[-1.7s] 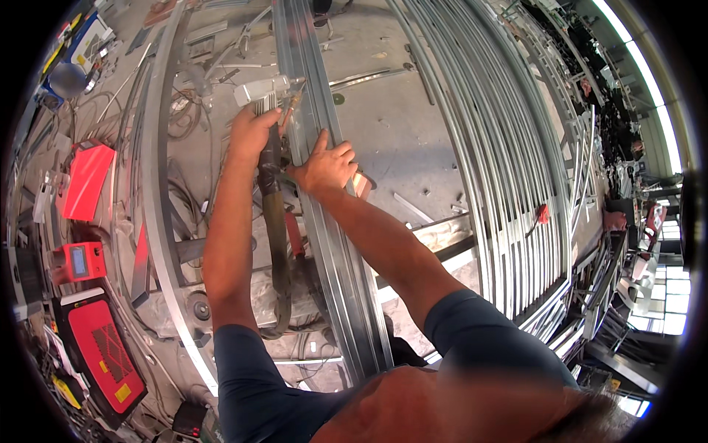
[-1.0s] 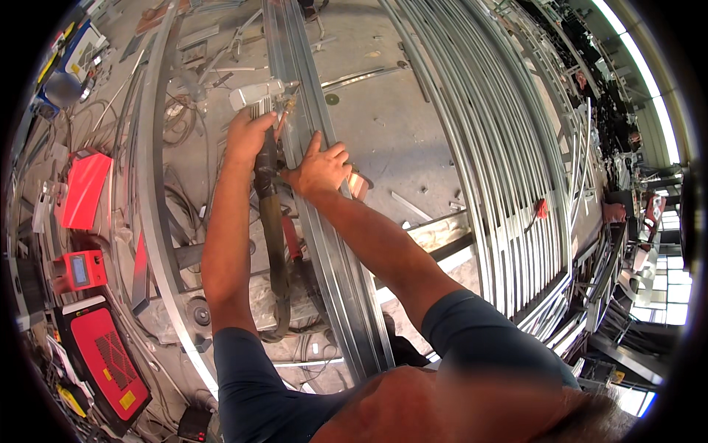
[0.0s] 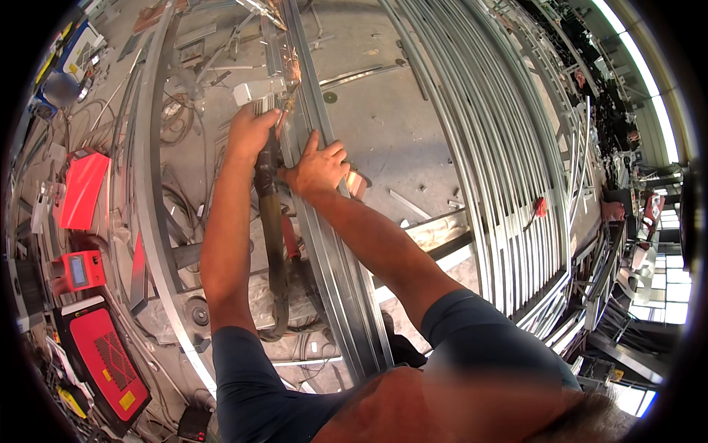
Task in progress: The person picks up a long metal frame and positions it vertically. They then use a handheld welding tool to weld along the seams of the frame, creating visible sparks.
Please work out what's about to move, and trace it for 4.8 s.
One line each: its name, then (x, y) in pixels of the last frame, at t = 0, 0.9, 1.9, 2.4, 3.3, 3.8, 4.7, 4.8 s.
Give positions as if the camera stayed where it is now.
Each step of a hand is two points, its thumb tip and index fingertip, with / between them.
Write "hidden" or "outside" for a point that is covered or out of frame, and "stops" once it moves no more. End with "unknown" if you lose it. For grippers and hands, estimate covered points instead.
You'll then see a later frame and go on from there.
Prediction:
silver handheld laser welding gun: (261, 91) (263, 94) (249, 106) (329, 95) (334, 85) stops
left hand: (278, 109)/(273, 108) (280, 115)/(281, 122) (274, 137)/(263, 127) (325, 129)/(306, 98) (330, 108)/(310, 86) (330, 104)/(308, 86) (329, 109)/(309, 94) (328, 110)/(309, 97)
right hand: (280, 169)/(322, 134) (281, 169)/(321, 134) (283, 171)/(318, 135) (284, 165)/(311, 143) stops

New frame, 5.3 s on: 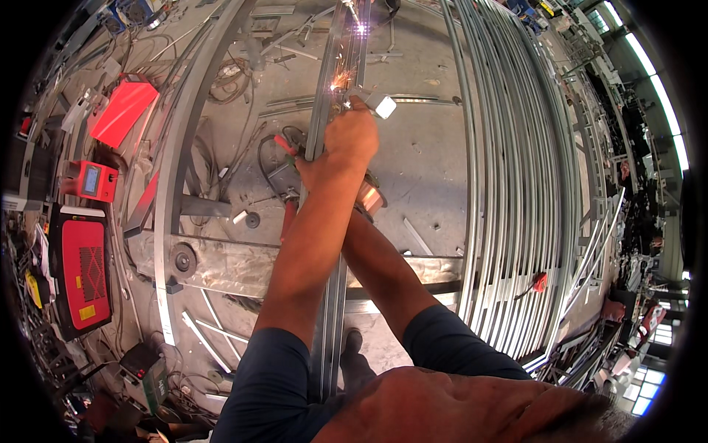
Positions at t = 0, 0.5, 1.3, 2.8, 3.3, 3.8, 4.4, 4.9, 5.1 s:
silver handheld laser welding gun: (372, 101) (391, 104) (181, 257) (275, 341) (272, 285) (272, 281) (223, 268) (383, 101) (377, 92)
left hand: (360, 122)/(349, 107) (375, 140)/(361, 102) (204, 282)/(195, 275) (283, 364)/(278, 356) (278, 306)/(280, 300) (275, 304)/(274, 299) (241, 294)/(233, 282) (383, 126)/(360, 109) (375, 107)/(358, 99)
right hand: (298, 166)/(340, 146) (299, 166)/(338, 151) (300, 164)/(342, 143) (300, 190)/(356, 153) (304, 174)/(356, 136) (301, 175)/(353, 142) (291, 172)/(335, 143) (310, 158)/(339, 147) (303, 168)/(336, 154)

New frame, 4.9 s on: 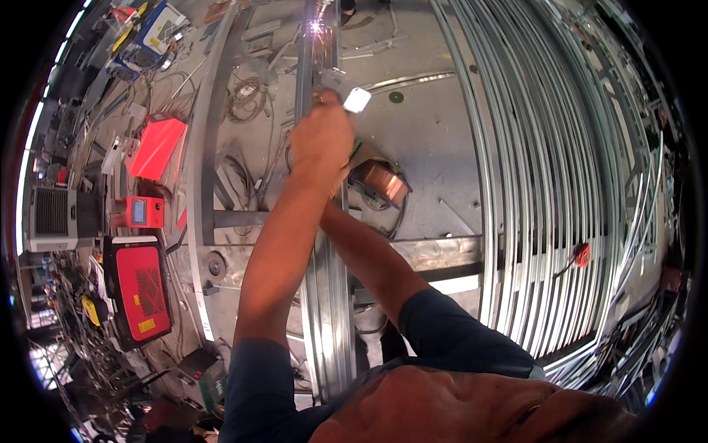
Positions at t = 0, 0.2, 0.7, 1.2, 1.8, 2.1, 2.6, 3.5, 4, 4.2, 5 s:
silver handheld laser welding gun: (344, 91) (349, 83) (341, 83) (338, 77) (334, 76) (334, 76) (331, 79) (333, 84) (342, 134) (252, 180) (255, 295)
left hand: (349, 115)/(326, 104) (350, 98)/(335, 94) (339, 96)/(327, 94) (341, 91)/(327, 91) (330, 90)/(322, 89) (339, 89)/(325, 90) (326, 95)/(321, 94) (328, 101)/(320, 97) (341, 159)/(318, 133) (264, 200)/(262, 191) (264, 311)/(265, 307)
right hand: (307, 158)/(332, 143) (305, 169)/(334, 150) (299, 173)/(339, 143) (300, 175)/(339, 143) (302, 175)/(339, 145) (303, 178)/(338, 149) (305, 179)/(337, 153) (305, 176)/(334, 154) (289, 183)/(315, 163) (297, 174)/(324, 157) (302, 173)/(344, 135)

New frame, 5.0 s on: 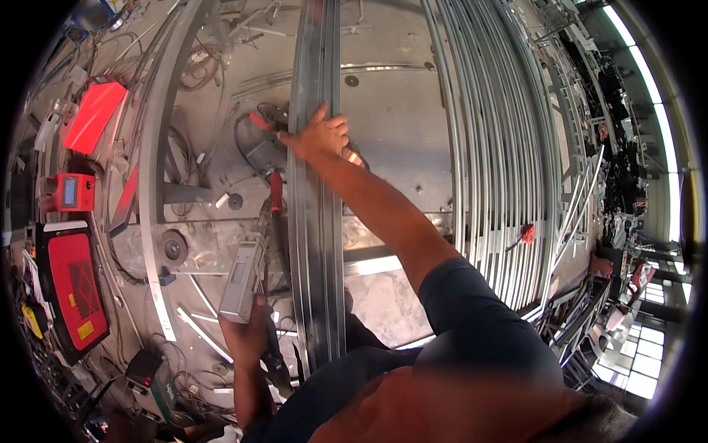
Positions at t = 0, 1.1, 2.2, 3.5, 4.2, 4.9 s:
silver handheld laser welding gun: (243, 277) (275, 152) (258, 116) (281, 79) (284, 83) (282, 88)
left hand: (259, 294)/(255, 290) (278, 169)/(284, 170) (262, 125)/(270, 130) (289, 82)/(292, 93) (294, 90)/(295, 105) (292, 95)/(295, 108)
right hand: (283, 139)/(331, 105) (301, 181)/(329, 160) (286, 179)/(323, 165) (286, 180)/(321, 165) (288, 184)/(322, 165) (288, 187)/(323, 165)

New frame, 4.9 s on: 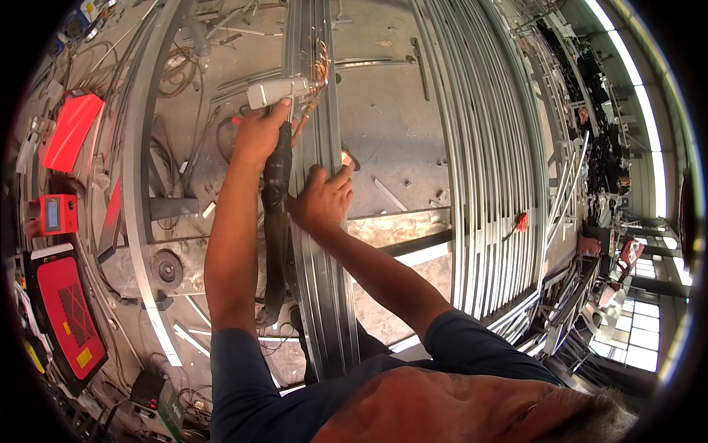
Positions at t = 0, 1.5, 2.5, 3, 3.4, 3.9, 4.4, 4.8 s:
silver handheld laser welding gun: (278, 91) (245, 185) (269, 181) (272, 186) (272, 190) (272, 196) (273, 200) (262, 208)
left hand: (290, 98)/(292, 112) (254, 200)/(262, 195) (278, 196)/(283, 198) (281, 203)/(284, 200) (281, 207)/(282, 202) (283, 211)/(282, 200) (284, 217)/(282, 207) (274, 229)/(269, 213)
right hand: (286, 195)/(322, 170) (292, 229)/(339, 192) (299, 218)/(320, 204) (299, 220)/(321, 206) (293, 219)/(320, 210) (301, 219)/(319, 209) (298, 220)/(319, 209) (292, 224)/(321, 209)

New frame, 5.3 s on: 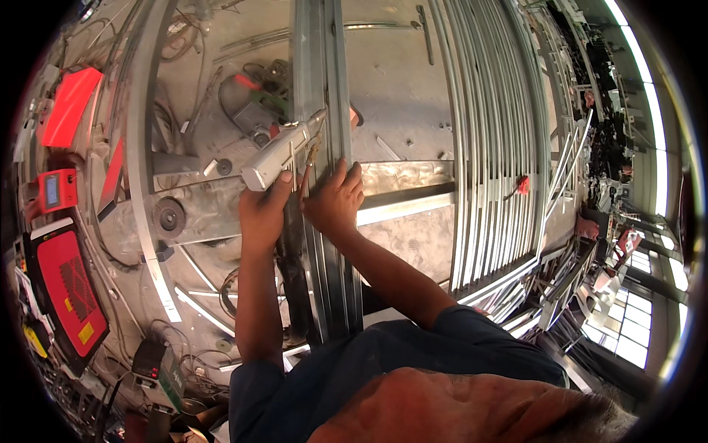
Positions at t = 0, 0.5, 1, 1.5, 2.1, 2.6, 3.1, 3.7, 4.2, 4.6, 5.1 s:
silver handheld laser welding gun: (277, 156) (291, 155) (292, 175) (293, 191) (296, 192) (298, 198) (299, 204) (302, 209) (326, 227) (374, 173) (365, 119)
left hand: (287, 173)/(286, 161) (295, 171)/(292, 159) (299, 195)/(294, 181) (301, 212)/(300, 198) (305, 211)/(301, 198) (307, 216)/(301, 203) (308, 222)/(305, 214) (310, 229)/(307, 222) (346, 255)/(312, 227) (380, 209)/(355, 172) (369, 153)/(344, 119)
right hand: (299, 187)/(346, 158) (312, 185)/(333, 173) (314, 195)/(333, 183) (307, 224)/(334, 206) (312, 218)/(333, 206) (314, 218)/(334, 208) (315, 221)/(334, 209) (317, 223)/(335, 210) (319, 235)/(339, 209) (350, 255)/(326, 258) (358, 188)/(324, 201)

